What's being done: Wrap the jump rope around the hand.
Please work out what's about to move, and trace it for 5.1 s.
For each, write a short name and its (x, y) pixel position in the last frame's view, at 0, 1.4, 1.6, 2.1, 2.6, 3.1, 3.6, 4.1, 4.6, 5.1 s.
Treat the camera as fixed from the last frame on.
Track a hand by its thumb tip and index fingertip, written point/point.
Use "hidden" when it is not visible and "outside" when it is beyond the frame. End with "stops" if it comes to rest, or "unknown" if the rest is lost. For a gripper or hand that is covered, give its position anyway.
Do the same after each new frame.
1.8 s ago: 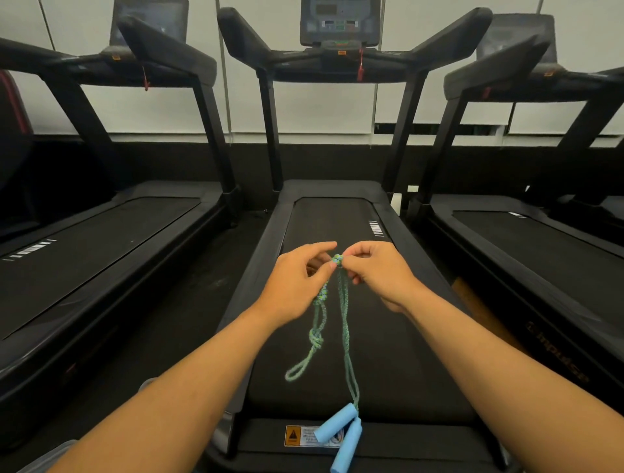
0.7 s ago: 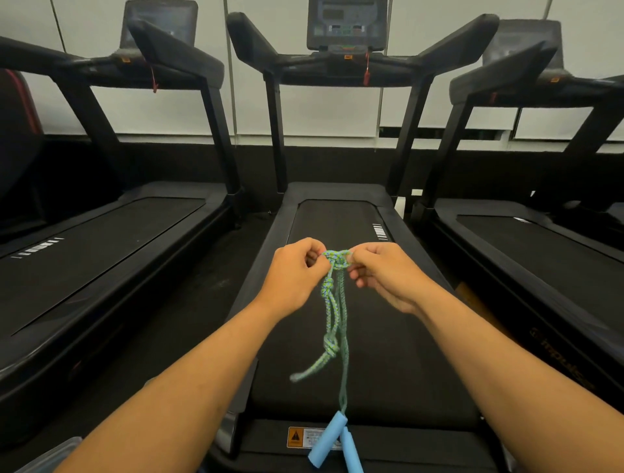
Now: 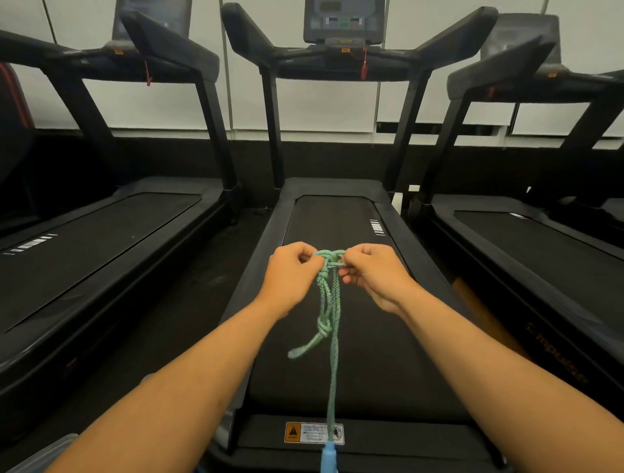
green jump rope with blue handles: (331, 312) (337, 298) (336, 297) (320, 287) (301, 283) (301, 286) (325, 271) (323, 267) (329, 280) (337, 273)
left hand: (317, 261)/(319, 265) (316, 263)/(313, 261) (315, 261)/(314, 258) (304, 252)/(301, 251) (315, 234)/(316, 238) (320, 234)/(311, 223) (316, 245)/(295, 239) (334, 266)/(344, 255) (332, 280)/(331, 283) (324, 251)/(314, 238)
right hand: (343, 260)/(342, 262) (365, 250)/(359, 238) (349, 244)/(342, 248) (386, 234)/(386, 238) (357, 237)/(349, 246) (347, 239)/(340, 271) (339, 254)/(353, 278) (337, 254)/(353, 284) (340, 281)/(330, 273) (351, 262)/(349, 266)

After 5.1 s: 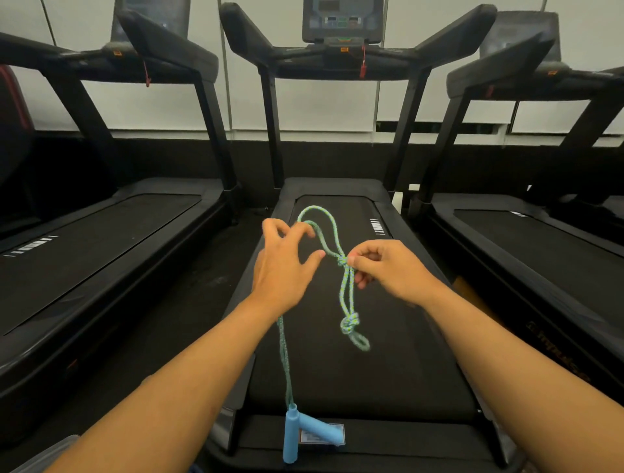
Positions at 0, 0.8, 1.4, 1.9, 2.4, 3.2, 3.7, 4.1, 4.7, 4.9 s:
green jump rope with blue handles: (336, 273) (325, 292) (324, 299) (334, 295) (338, 302) (322, 281) (330, 281) (319, 272) (322, 276) (349, 285)
left hand: (323, 251)/(313, 238) (321, 258)/(316, 275) (327, 263)/(331, 273) (324, 269)/(326, 280) (340, 262)/(341, 250) (316, 241)/(318, 245) (325, 244)/(332, 245) (307, 229)/(315, 235) (325, 241)/(329, 241) (313, 223)/(318, 224)
right hand: (350, 262)/(349, 266) (353, 244)/(349, 240) (339, 275)/(336, 272) (350, 257)/(347, 266) (351, 255)/(348, 262) (348, 256)/(349, 252) (353, 249)/(344, 242) (358, 240)/(352, 243) (350, 251)/(350, 254) (349, 266)/(347, 269)

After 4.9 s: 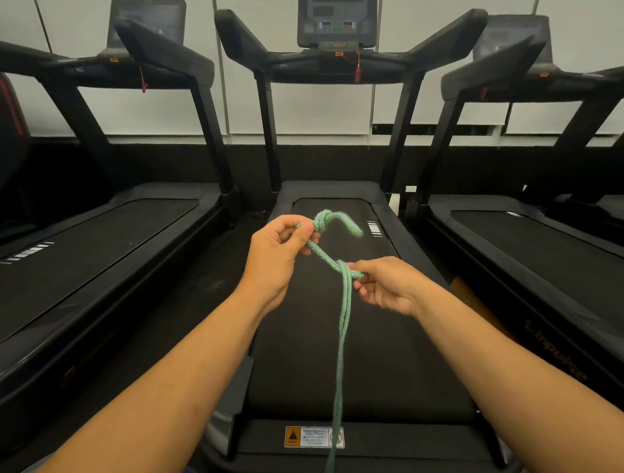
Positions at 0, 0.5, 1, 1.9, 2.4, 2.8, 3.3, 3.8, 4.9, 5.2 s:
green jump rope with blue handles: (345, 288) (301, 304) (314, 307) (307, 318) (322, 312) (306, 326) (311, 319) (308, 322) (295, 274) (279, 256)
left hand: (308, 227)/(313, 227) (310, 238)/(314, 244) (315, 244)/(319, 256) (335, 261)/(341, 251) (326, 245)/(330, 251) (334, 263)/(338, 257) (313, 244)/(317, 253) (330, 250)/(326, 255) (273, 209)/(275, 212) (196, 127)/(199, 128)
right hand: (346, 269)/(343, 272) (353, 255)/(349, 248) (340, 262)/(339, 241) (343, 259)/(345, 263) (350, 249)/(345, 256) (347, 263)/(347, 269) (351, 253)/(346, 258) (349, 259)/(343, 263) (296, 298)/(291, 305) (310, 305)/(308, 322)

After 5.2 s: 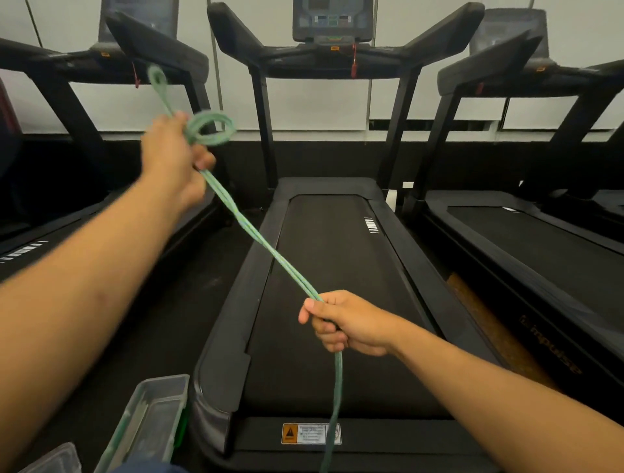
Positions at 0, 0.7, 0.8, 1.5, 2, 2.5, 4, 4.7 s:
green jump rope with blue handles: (273, 254) (248, 261) (255, 284) (328, 275) (340, 258) (331, 227) (332, 285) (328, 344)
left hand: (187, 123)/(189, 124) (123, 17)/(128, 17) (195, 89)/(199, 88) (320, 239)/(327, 258) (342, 274)/(334, 268) (330, 221)/(322, 225) (308, 244)/(298, 245) (302, 237)/(306, 253)
right hand: (304, 303)/(303, 320) (340, 316)/(341, 332) (339, 299)/(338, 315) (345, 230)/(342, 239) (347, 183)/(337, 190) (356, 149)/(334, 177) (345, 261)/(341, 273) (389, 307)/(374, 305)

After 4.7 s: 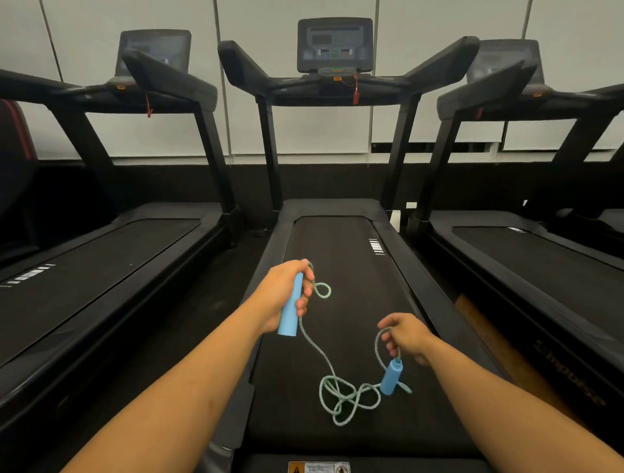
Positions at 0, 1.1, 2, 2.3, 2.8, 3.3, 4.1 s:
green jump rope with blue handles: (336, 375) (320, 349) (350, 321) (339, 316) (305, 329) (345, 322) (312, 316)
left hand: (309, 265)/(313, 281) (265, 267)/(267, 236) (321, 319)/(355, 290) (324, 295)/(353, 257) (291, 288)/(303, 250) (315, 335)/(349, 313) (297, 288)/(313, 258)
right hand: (398, 335)/(382, 333) (313, 344)/(327, 365) (353, 258)/(357, 275) (334, 294)/(332, 312) (298, 336)/(311, 359) (348, 252)/(359, 273) (313, 325)/(317, 347)

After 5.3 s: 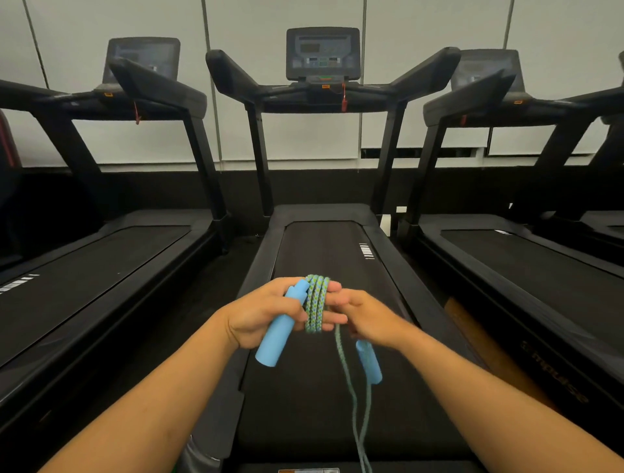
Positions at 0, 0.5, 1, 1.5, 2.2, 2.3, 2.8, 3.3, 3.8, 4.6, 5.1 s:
green jump rope with blue handles: (320, 317) (284, 311) (323, 323) (315, 315) (305, 320) (315, 323) (323, 321) (292, 291) (311, 319) (290, 290) (315, 324)
left hand: (307, 321)/(341, 293) (276, 298)/(290, 265) (300, 343)/(337, 316) (306, 323)/(336, 294) (290, 332)/(313, 317) (297, 340)/(326, 320) (306, 335)/(343, 311) (286, 293)/(306, 262) (288, 341)/(318, 319) (286, 298)/(307, 265) (295, 346)/(327, 323)
right hand: (329, 299)/(325, 316) (285, 354)/(293, 376) (345, 263)/(351, 282) (321, 314)/(321, 332) (302, 301)/(311, 320) (313, 279)/(322, 298) (333, 284)/(342, 304) (287, 353)/(298, 378) (326, 262)/(335, 285) (292, 345)/(300, 365) (336, 262)/(346, 283)

